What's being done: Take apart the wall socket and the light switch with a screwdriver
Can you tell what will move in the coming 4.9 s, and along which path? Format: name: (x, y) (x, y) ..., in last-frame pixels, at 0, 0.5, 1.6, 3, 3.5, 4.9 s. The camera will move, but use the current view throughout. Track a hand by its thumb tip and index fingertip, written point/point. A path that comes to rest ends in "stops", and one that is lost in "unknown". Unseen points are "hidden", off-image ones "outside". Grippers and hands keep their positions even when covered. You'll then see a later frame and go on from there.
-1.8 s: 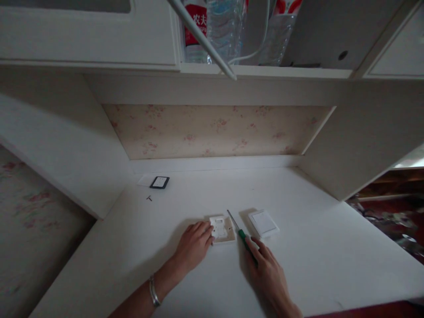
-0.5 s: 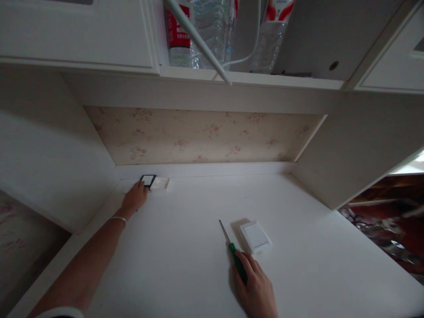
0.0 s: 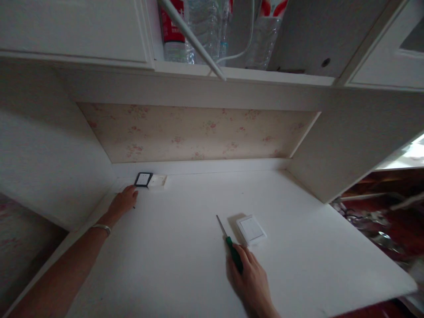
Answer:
green-handled screwdriver: (230, 244) (262, 241) (217, 245) hidden (218, 242) (234, 236)
white switch cover frame: (251, 228) (251, 228) (196, 242) (177, 190) (174, 183) (174, 186)
white square mounting box: (252, 238) (252, 238) (199, 252) (200, 249) (200, 249) (202, 255)
white switch rocker: (256, 227) (256, 227) (201, 238) (204, 234) (204, 234) (205, 239)
white switch rocker: (247, 230) (247, 230) (192, 243) (195, 236) (195, 236) (196, 241)
left hand: (137, 191)/(138, 189) (225, 239)/(221, 219) (189, 265)/(182, 227) (178, 198)/(172, 189) (171, 191)/(172, 186) (197, 265)/(195, 228)
right hand: (233, 259)/(232, 246) (270, 258)/(266, 245) (216, 257)/(214, 244) unknown

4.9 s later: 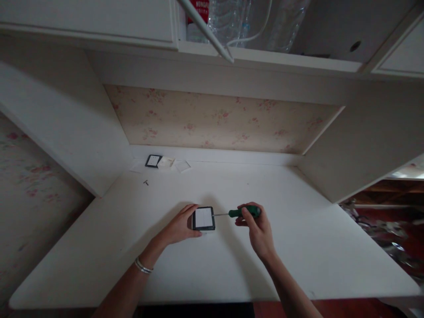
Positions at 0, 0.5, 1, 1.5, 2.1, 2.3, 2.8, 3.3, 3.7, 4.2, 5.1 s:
green-handled screwdriver: (235, 213) (231, 208) (230, 210) (240, 219) (237, 215) (239, 218) (238, 217) (238, 215) (235, 218) (238, 215) (220, 216)
white switch rocker: (208, 217) (207, 218) (207, 217) (207, 219) (207, 219) (207, 220) (208, 219) (209, 220) (210, 220) (198, 196) (180, 186)
left hand: (200, 235)/(200, 206) (209, 232)/(210, 210) (209, 232)/(210, 211) (210, 233)/(210, 212) (209, 233)/(209, 213) (210, 233)/(209, 213) (209, 233)/(209, 213) (210, 233)/(209, 213) (209, 232)/(209, 213) (193, 201)/(195, 193) (199, 235)/(200, 211)
right hand: (245, 210)/(245, 206) (235, 198)/(240, 203) (235, 204)/(238, 205) (251, 212)/(250, 215) (248, 210)/(248, 211) (248, 211)/(249, 215) (249, 214)/(247, 215) (247, 206)/(246, 214) (246, 227)/(243, 219) (250, 212)/(250, 212) (226, 214)/(226, 214)

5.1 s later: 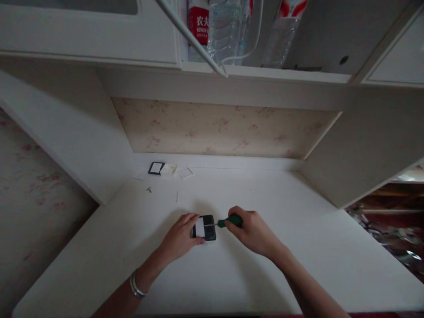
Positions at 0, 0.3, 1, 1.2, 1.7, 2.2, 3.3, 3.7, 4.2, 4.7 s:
green-handled screwdriver: (223, 223) (227, 218) (244, 224) (246, 231) (256, 223) (245, 219) (223, 214) (223, 214) (219, 212) (205, 212)
white switch rocker: (200, 227) (200, 227) (185, 204) (183, 195) (179, 188) (175, 181) stops
left hand: (203, 243)/(203, 219) (203, 242)/(205, 217) (190, 210)/(189, 197) (189, 202)/(188, 191) (189, 190)/(189, 183) (198, 238)/(194, 214) (205, 242)/(202, 215) unknown
right hand: (229, 221)/(229, 221) (231, 212)/(232, 214) (256, 222)/(256, 222) (258, 229)/(258, 229) (270, 229)/(273, 225) (265, 198)/(259, 206) (231, 193)/(228, 204) (229, 194)/(227, 204) (221, 194)/(222, 202) (204, 197)/(205, 203)

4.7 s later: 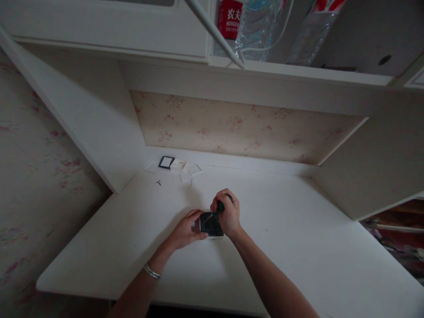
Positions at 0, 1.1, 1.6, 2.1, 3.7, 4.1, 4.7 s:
green-handled screwdriver: (219, 209) (216, 211) (208, 206) (207, 207) (208, 212) stops
right hand: (218, 194)/(218, 200) (213, 201)/(212, 201) (206, 200)/(207, 195) (206, 208)/(202, 201) (201, 204)/(200, 196) (201, 202)/(200, 199) (203, 203)/(199, 201)

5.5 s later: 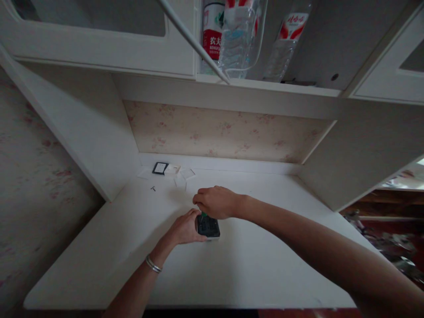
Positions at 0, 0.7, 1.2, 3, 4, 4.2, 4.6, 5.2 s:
green-handled screwdriver: (204, 214) (208, 206) (211, 202) (231, 229) stops
white square mounting box: (211, 238) (211, 237) (210, 238) (208, 227) stops
left hand: (204, 239)/(204, 214) (204, 238)/(205, 213) (204, 235)/(205, 216) (202, 233)/(200, 204) (211, 232)/(206, 209) (205, 221)/(202, 207) (203, 219)/(206, 216) (203, 222)/(205, 219)
right hand: (200, 205)/(197, 206) (204, 204)/(198, 200) (200, 210)/(199, 203) (235, 250)/(229, 239) (224, 223)/(222, 217) (226, 222)/(223, 216) (225, 222)/(224, 215) (222, 222)/(220, 214)

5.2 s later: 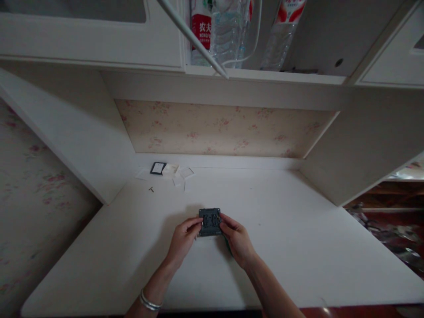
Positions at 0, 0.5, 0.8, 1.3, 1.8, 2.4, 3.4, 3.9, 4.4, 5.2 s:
dark square switch module: (210, 222) (210, 222) (211, 215) (220, 206) (232, 206) (206, 201) (167, 205) (173, 200) (194, 192) (203, 172)
small metal screw: hidden (204, 223) (204, 217) (203, 199) (198, 188) (193, 191) stops
left hand: (201, 224)/(204, 220) (204, 222)/(205, 222) (204, 217)/(205, 217) (204, 199)/(205, 198) (199, 188)/(199, 186) (203, 208)/(204, 210) (165, 214)/(167, 216) (170, 208)/(171, 210) (191, 199)/(192, 205) (202, 249)/(205, 232)
right hand: (221, 224)/(219, 214) (218, 218)/(217, 215) (219, 211)/(218, 209) (226, 201)/(225, 200) (239, 202)/(238, 202) (214, 197)/(213, 197) (198, 191)/(198, 192) (185, 189)/(186, 195) (196, 179)/(198, 184) (207, 170)/(207, 171)

